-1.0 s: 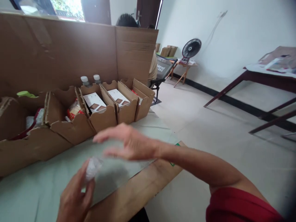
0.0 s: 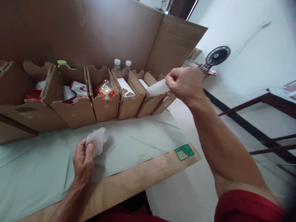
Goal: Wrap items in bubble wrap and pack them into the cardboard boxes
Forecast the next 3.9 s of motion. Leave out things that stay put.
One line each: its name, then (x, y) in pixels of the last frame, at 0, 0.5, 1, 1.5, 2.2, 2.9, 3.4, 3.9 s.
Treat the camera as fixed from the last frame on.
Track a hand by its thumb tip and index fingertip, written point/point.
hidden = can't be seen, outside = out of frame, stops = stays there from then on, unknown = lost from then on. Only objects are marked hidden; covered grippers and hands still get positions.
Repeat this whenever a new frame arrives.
bunch of bubble wrap pieces: (96, 141) (105, 156) (106, 151) (107, 153) (93, 154) (73, 165) (70, 158) (35, 178)
left hand: (91, 143)/(89, 139) (108, 149)/(103, 139) (107, 145)/(100, 134) (108, 149)/(107, 145) (90, 151)/(80, 135) (73, 172)/(69, 151) (69, 161)/(67, 148) (38, 180)/(26, 161)
right hand: (164, 80)/(163, 84) (112, 127)/(108, 127) (135, 98)/(132, 99) (136, 89)/(133, 90) (108, 95)/(102, 95) (70, 122)/(73, 126) unknown

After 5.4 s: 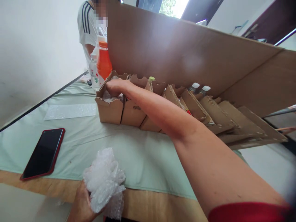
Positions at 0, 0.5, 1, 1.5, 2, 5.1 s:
cardboard box with red snack packets: (259, 128) (259, 128) (259, 128) (259, 128) (259, 128) (196, 157)
bunch of bubble wrap pieces: hidden hidden (21, 155) (84, 113) (82, 118) hidden
large bubble wrap sheet: (110, 95) (37, 57) (72, 113) hidden hidden hidden
right hand: (115, 96)/(111, 97) (59, 50)/(61, 55) (79, 120)/(82, 123) (128, 158)/(124, 159) (129, 158)/(125, 159) unknown

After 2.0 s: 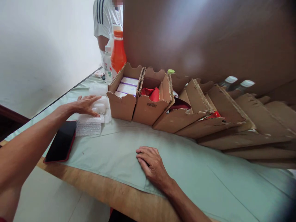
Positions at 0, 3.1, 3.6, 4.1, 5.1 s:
cardboard box with red snack packets: (284, 123) (225, 170) (241, 180) (228, 159) (234, 156)
bunch of bubble wrap pieces: (96, 112) hidden hidden hidden (93, 105)
left hand: (99, 115)/(100, 96) (217, 187)/(197, 167) (206, 187)/(189, 173) (202, 173)/(191, 162) outside

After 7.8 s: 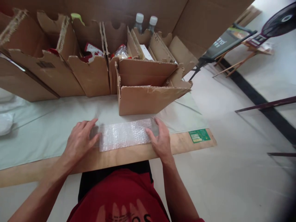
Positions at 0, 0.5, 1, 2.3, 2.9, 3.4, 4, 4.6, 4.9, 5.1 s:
bubble wrap strip: (126, 134) (129, 134) (128, 136) (107, 126) (104, 131) (104, 131) (106, 130) (117, 146) (165, 111) (203, 70)
left hand: (99, 131)/(98, 120) (113, 135)/(113, 122) (109, 133)/(107, 123) (102, 142)/(103, 132) (100, 147)/(104, 140) (101, 146)/(102, 137) (93, 140)/(91, 135) (114, 147)/(112, 144) (129, 116)/(128, 93) (136, 102)/(142, 96)
right hand: (149, 127)/(153, 120) (119, 137)/(117, 124) (150, 129)/(147, 122) (124, 146)/(122, 138) (115, 142)/(111, 140) (114, 140)/(110, 138) (114, 135)/(110, 131) (125, 149)/(125, 141) (177, 113)/(174, 109) (211, 77)/(215, 72)

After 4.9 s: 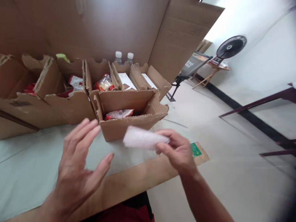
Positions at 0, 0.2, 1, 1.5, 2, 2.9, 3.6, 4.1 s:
cardboard box with red snack packets: (129, 114) (129, 117) (127, 115) (130, 116) (86, 139) (80, 112) (127, 138) (149, 137)
bubble wrap strip: (144, 139) (169, 101) (139, 110) (140, 110) (120, 121) hidden (141, 130) (161, 134)
left hand: (107, 149)/(103, 128) (114, 132)/(119, 127) (114, 138)/(110, 119) (117, 133)/(106, 116) unknown
right hand: (153, 142)/(152, 137) (176, 107)/(178, 102) (149, 107)/(143, 104) (147, 126)/(145, 114) (128, 154)/(128, 127) (138, 150)/(138, 125) (151, 163)/(152, 133) (175, 155)/(189, 130)

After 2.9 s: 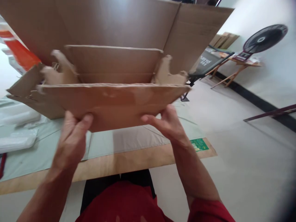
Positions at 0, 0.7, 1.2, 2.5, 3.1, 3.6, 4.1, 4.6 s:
cardboard box with red snack packets: (116, 93) (138, 123) (157, 126) hidden (175, 84) stops
cardboard box with white carton: (162, 82) (162, 82) (162, 82) (162, 82) (162, 82) (182, 118) (189, 133) (130, 105)
bubble wrap strip: hidden (150, 119) (168, 125) hidden hidden hidden hidden hidden
left hand: (100, 109)/(98, 99) (122, 135)/(118, 127) (124, 139)/(115, 125) (125, 142)/(124, 130) (127, 141)/(127, 131) (129, 144)/(129, 134) (158, 136)/(155, 118) (111, 125)/(102, 111)
right hand: (146, 115)/(148, 107) (156, 143)/(159, 122) (179, 142)/(195, 122) unknown

